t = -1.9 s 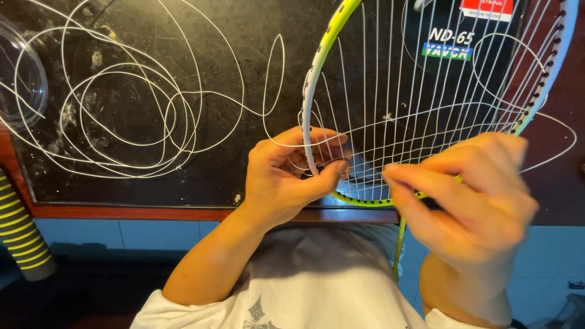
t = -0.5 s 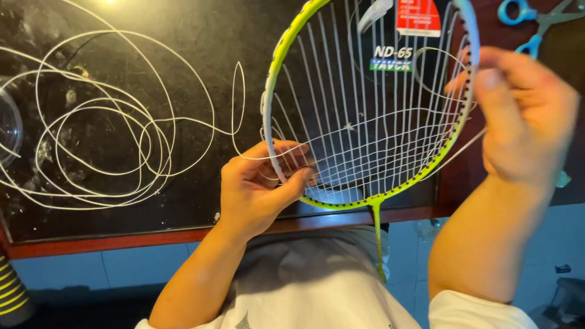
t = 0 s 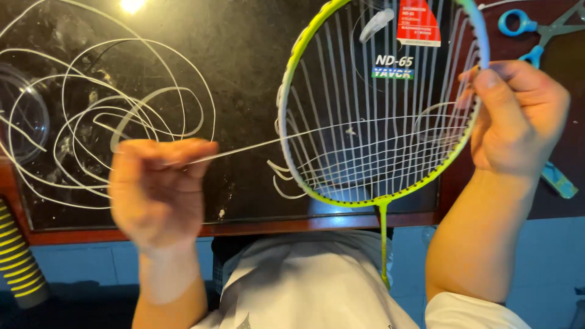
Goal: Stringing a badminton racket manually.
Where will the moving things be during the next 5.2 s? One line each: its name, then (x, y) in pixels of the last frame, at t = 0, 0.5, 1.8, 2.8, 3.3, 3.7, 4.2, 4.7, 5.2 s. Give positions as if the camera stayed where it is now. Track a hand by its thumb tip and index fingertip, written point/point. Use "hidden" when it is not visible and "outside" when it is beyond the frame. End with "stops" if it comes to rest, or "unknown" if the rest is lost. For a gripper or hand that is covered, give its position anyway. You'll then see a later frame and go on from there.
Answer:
yellow-green and white badminton racket without grip: (381, 105) (406, 97) (409, 89) (395, 104) (399, 117) (429, 86) (437, 83) (438, 89) (434, 94)
long white racket string: (119, 133) (82, 144) (75, 145) (79, 137) (87, 138) (68, 137) (67, 132) (75, 133) (69, 143)
left hand: (138, 165)/(156, 154) (46, 155)/(57, 155) (217, 118)/(212, 127) (315, 123)/(300, 116) (309, 122)/(292, 119) (252, 135)/(246, 138) (202, 118)/(198, 133) (198, 123)/(192, 140) (254, 117)/(222, 95)
right hand: (490, 76)/(477, 83) (520, 74)/(510, 88) (523, 54)/(503, 72) (501, 73)/(501, 61) (512, 94)/(493, 80) (562, 42)/(528, 62) (575, 46)/(537, 70) (577, 51)/(536, 74) (564, 59)/(534, 81)

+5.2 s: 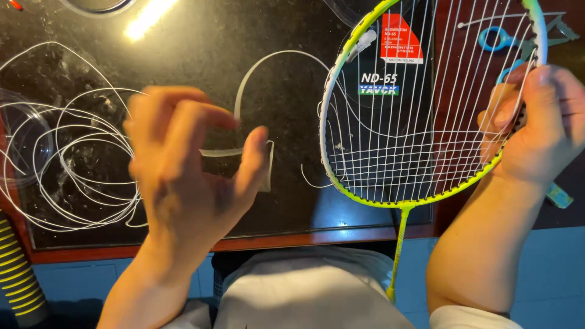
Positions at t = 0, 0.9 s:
long white racket string: (78, 164) (111, 149)
left hand: (258, 135)/(228, 115) (342, 137)/(334, 137)

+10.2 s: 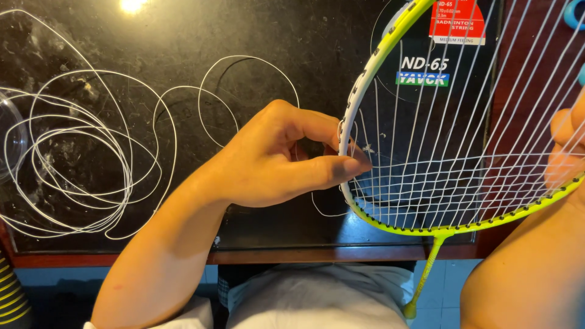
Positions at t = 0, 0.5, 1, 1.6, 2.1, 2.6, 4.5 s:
yellow-green and white badminton racket without grip: (466, 119) (472, 120) (477, 115) (483, 99) (492, 103) (488, 98) (476, 93)
long white racket string: (78, 164) (72, 166) (62, 177) (59, 143) hidden hidden (157, 251)
left hand: (351, 168)/(356, 170) (363, 182)/(348, 179) (321, 163)/(310, 157) (40, 143)/(17, 146) unknown

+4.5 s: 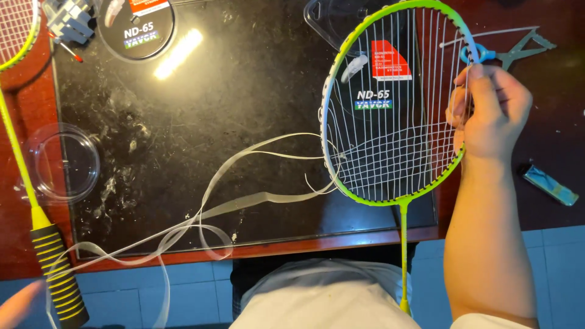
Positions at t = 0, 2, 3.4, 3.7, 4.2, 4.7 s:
yellow-green and white badminton racket without grip: (399, 110) (400, 107) (396, 108) (393, 109) (377, 95) (400, 127)
long white racket string: (178, 233) (164, 210) (192, 194) (203, 179) stops
left hand: outside/(137, 300) (50, 150)/outside (18, 182)/(16, 175) (273, 164)/(277, 141) (300, 137)/(302, 126) (296, 187)/(298, 167)
right hand: (477, 67)/(460, 88) (479, 66)/(463, 84) (470, 65)/(454, 81) (470, 66)/(452, 81) (451, 141)/(448, 117) (406, 219)/(391, 216)

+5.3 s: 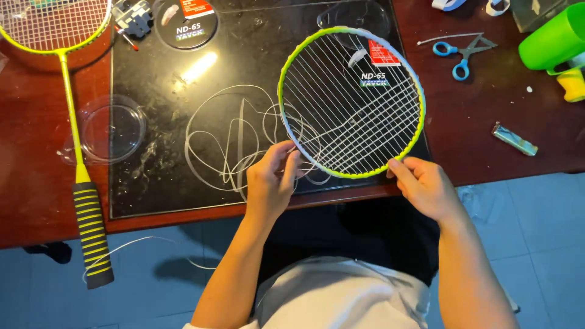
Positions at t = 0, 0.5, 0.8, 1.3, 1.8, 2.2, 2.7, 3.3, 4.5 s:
yellow-green and white badminton racket without grip: (354, 108) (346, 98) (350, 104) (347, 106) (374, 118) (374, 123) (381, 115) (381, 116) (395, 111)
long white racket string: (238, 151) (235, 151) (238, 157) (229, 163) (163, 216) (221, 182) (207, 177) (234, 173) (290, 137)
left hand: (298, 155)/(296, 142) (294, 159)/(287, 168) (295, 155)/(282, 136) (298, 159)/(295, 157) (150, 218)/(134, 216) (224, 170)/(219, 156) (274, 165)/(269, 159) (288, 185)/(281, 182) (322, 111)/(316, 93)
right hand: (392, 164)/(390, 179) (395, 147)/(397, 165) (399, 150)/(401, 167) (397, 152)/(400, 170) (415, 173)/(413, 189) (413, 178)/(409, 193) (414, 175)/(411, 189) (411, 176)/(408, 189) (418, 173)/(414, 187)

